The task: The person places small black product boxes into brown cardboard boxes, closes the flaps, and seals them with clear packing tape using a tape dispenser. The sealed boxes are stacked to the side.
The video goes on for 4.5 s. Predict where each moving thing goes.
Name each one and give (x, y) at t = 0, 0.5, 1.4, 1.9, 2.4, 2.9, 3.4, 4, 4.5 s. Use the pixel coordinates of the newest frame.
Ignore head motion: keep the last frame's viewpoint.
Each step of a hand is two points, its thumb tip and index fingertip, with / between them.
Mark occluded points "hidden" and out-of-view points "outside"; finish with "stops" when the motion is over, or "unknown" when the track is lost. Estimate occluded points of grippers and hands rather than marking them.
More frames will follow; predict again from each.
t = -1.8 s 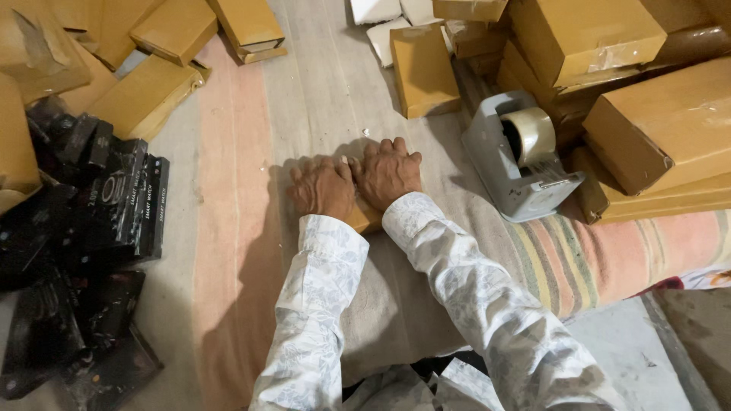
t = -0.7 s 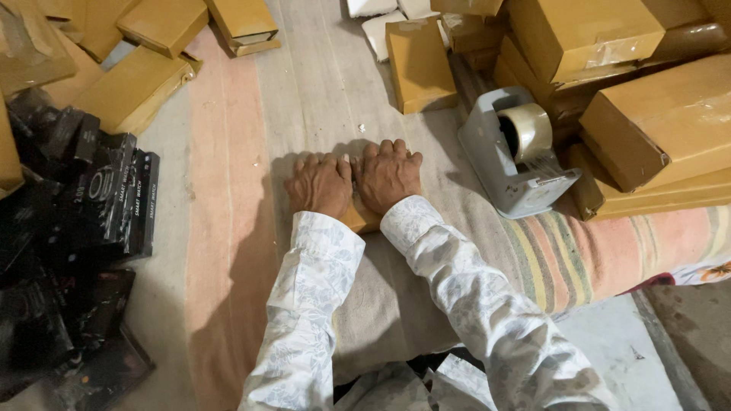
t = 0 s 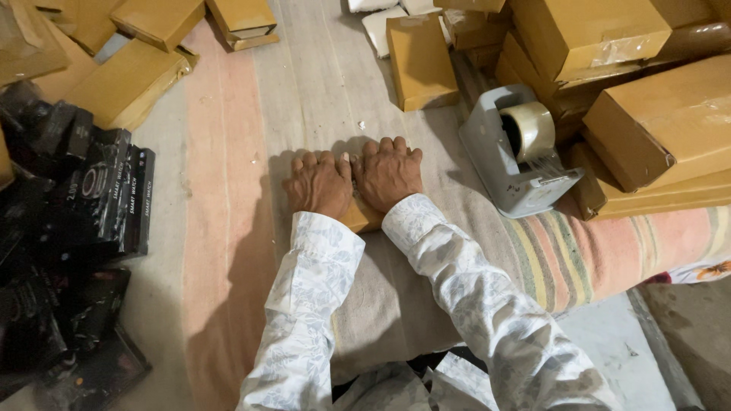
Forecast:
taped brown cardboard box: (354, 198) (354, 196) (353, 198) (354, 197) (356, 196) (358, 205) (363, 208) (440, 66) (440, 66)
brown cardboard box with end flap: (5, 160) (5, 160) (5, 160) (5, 160) (5, 160) (5, 160) (5, 160) (5, 160) outside
left hand: (343, 155)/(330, 168) (343, 155)/(330, 169) (344, 156)/(340, 164) (344, 159)/(339, 164) (345, 157)/(334, 167) (352, 248)/(327, 195) (285, 224)/(287, 192) (301, 216)/(295, 207) (23, 176)/outside
right hand: (355, 159)/(374, 159) (356, 159)/(375, 158) (354, 161)/(361, 161) (355, 161)/(364, 162) (359, 159)/(376, 156) (385, 240)/(391, 183) (413, 194)/(398, 200) (399, 163)/(389, 163) (359, 214)/(359, 207)

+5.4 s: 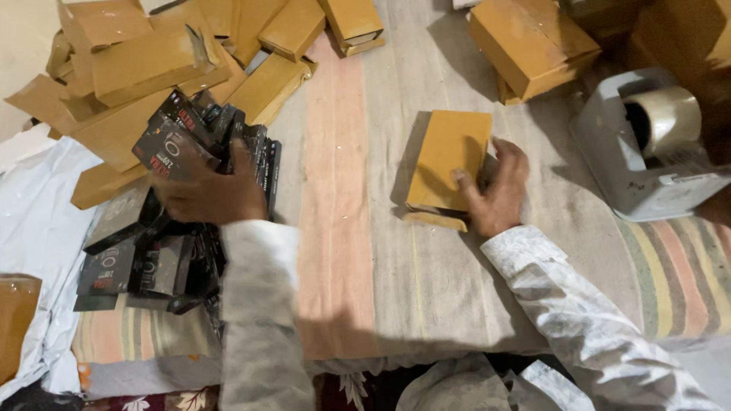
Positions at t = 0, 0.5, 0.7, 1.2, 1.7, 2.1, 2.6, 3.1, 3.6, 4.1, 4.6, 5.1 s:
brown cardboard box with end flap: (450, 162) (424, 151) (440, 144) (393, 187) (349, 235) (362, 196) (423, 191) (413, 185) (413, 187) (419, 188) (421, 198) (413, 190)
black smartwatch product box: hidden (267, 189) (401, 202) (432, 232) (392, 194) (471, 183) (554, 195) (554, 195) (505, 203) (565, 55) (417, 119) (413, 173)
left hand: (243, 144)/(185, 141) (295, 211)/(275, 203) (422, 229)/(393, 201) (457, 190)/(440, 107) (290, 206)/(296, 191) (301, 191)/(310, 172) (374, 175)/(363, 162) (349, 176)/(377, 151) (350, 174)/(380, 151) (352, 177)/(380, 158) (352, 175)/(385, 159) (346, 173)/(381, 146)
right hand: (455, 176)/(494, 138) (467, 186)/(485, 144) (493, 171)/(499, 159) (461, 163)/(457, 140) (401, 223)/(427, 181) (493, 187)/(509, 173) (465, 171)/(449, 144) (484, 143)/(473, 130) (508, 174)/(522, 171) (580, 89)/(599, 52) (449, 143)/(454, 85) (442, 185)/(455, 137)

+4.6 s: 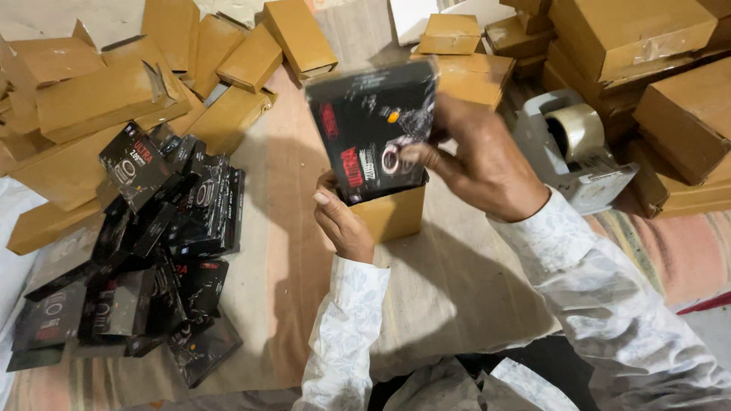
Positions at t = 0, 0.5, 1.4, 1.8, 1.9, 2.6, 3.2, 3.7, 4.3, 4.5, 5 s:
brown cardboard box with end flap: (385, 212) (377, 204) (419, 208) (421, 209) (421, 208) (425, 208) (424, 188) (421, 203) (426, 210) stops
black smartwatch product box: (375, 131) (375, 182) (424, 180) (431, 181) (429, 180) hidden hidden hidden hidden hidden hidden
left hand: (319, 192)/(348, 176) (314, 189)/(345, 164) (379, 183)/(389, 181) (383, 183)/(370, 156) (383, 184)/(377, 155) (386, 184)/(394, 171) (459, 200)/(416, 152) (535, 207)/(525, 188) (576, 204)/(553, 198) stops
right hand: (404, 156)/(405, 106) (402, 196)/(410, 152) (450, 175)/(445, 174) (463, 154)/(446, 146) (458, 155)/(441, 150) (453, 173)/(441, 168) (462, 181)/(452, 169) (628, 179)/(633, 173) (600, 157)/(626, 125) (597, 149)/(623, 120) (612, 184)/(632, 172)

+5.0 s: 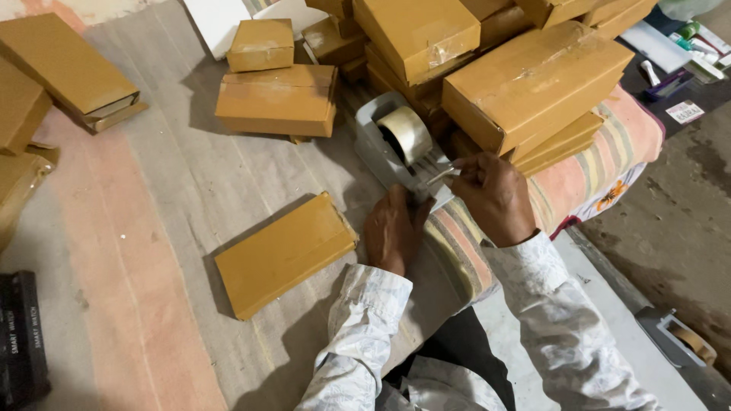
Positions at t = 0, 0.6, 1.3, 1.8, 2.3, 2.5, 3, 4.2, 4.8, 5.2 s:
brown cardboard box with end flap: (286, 255) (286, 255) (286, 255) (290, 257) (251, 266) (262, 272) (291, 294) (252, 262) (257, 252) (256, 248)
strip of clear tape: (440, 168) (451, 185) (453, 236) (430, 262) (376, 268) (330, 262) (313, 287) hidden hidden hidden
left hand: (427, 202)/(406, 202) (421, 204)/(404, 202) (405, 215)/(387, 205) (329, 250)/(324, 200) (260, 240)/(222, 228) (279, 262)/(247, 255) (306, 294)/(275, 295) (223, 274)/(205, 263) (231, 263)/(196, 250) (267, 267)/(209, 248)
right hand: (451, 182)/(464, 166) (461, 192)/(459, 188) (464, 236)/(464, 237) (445, 263)/(438, 266) (388, 258)/(384, 272) (343, 258)/(342, 272) (321, 277)/(328, 293) (295, 219)/(297, 212) (291, 210)/(291, 203) (289, 211)/(287, 199)

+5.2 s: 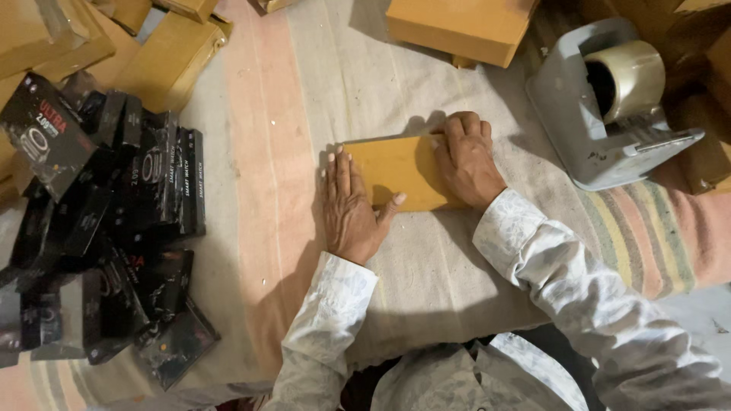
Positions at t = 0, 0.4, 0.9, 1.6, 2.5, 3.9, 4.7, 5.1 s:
brown cardboard box with end flap: (403, 174) (404, 172) (400, 184) (400, 183) (400, 186) (401, 189) (403, 188) (406, 186)
left hand: (400, 197)/(347, 160) (408, 191)/(386, 148) (401, 153)/(388, 148) (390, 144)/(380, 151) (386, 166)/(379, 153) (391, 153)/(374, 158) (388, 161)/(381, 147) (400, 190)/(376, 152)
right hand: (438, 143)/(439, 130) (401, 175)/(412, 136) (407, 154)/(420, 144) (396, 148)/(421, 142) (393, 166)/(391, 147) (397, 155)/(422, 146) (401, 160)/(408, 143) (406, 187)/(418, 142)

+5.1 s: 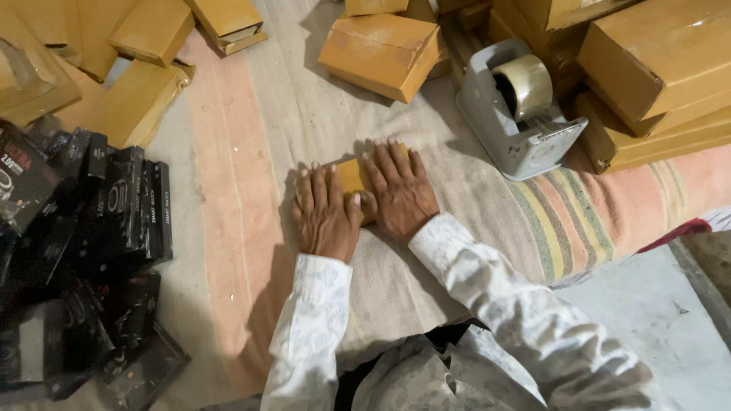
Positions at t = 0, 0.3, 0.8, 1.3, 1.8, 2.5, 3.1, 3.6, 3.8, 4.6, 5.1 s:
brown cardboard box with end flap: (358, 188) (355, 188) (355, 180) (362, 180) (360, 181) (359, 179) (358, 175) (365, 179) (360, 179) (356, 176) (355, 159)
left hand: (356, 195)/(331, 165) (366, 234)/(344, 196) (359, 215)/(327, 182) (336, 169)/(317, 163) (341, 162)/(334, 159) (349, 163)/(343, 148) (364, 214)/(339, 159) (361, 206)/(338, 175) (357, 187)/(341, 157) (355, 187)/(342, 156) (353, 154)/(324, 128)
right hand: (360, 192)/(367, 152) (368, 239)/(359, 194) (378, 207)/(365, 174) (393, 154)/(403, 122) (361, 153)/(369, 144) (353, 162)/(359, 147) (391, 205)/(374, 146) (400, 193)/(390, 162) (382, 175)/(383, 143) (355, 174)/(363, 145) (361, 150)/(370, 113)

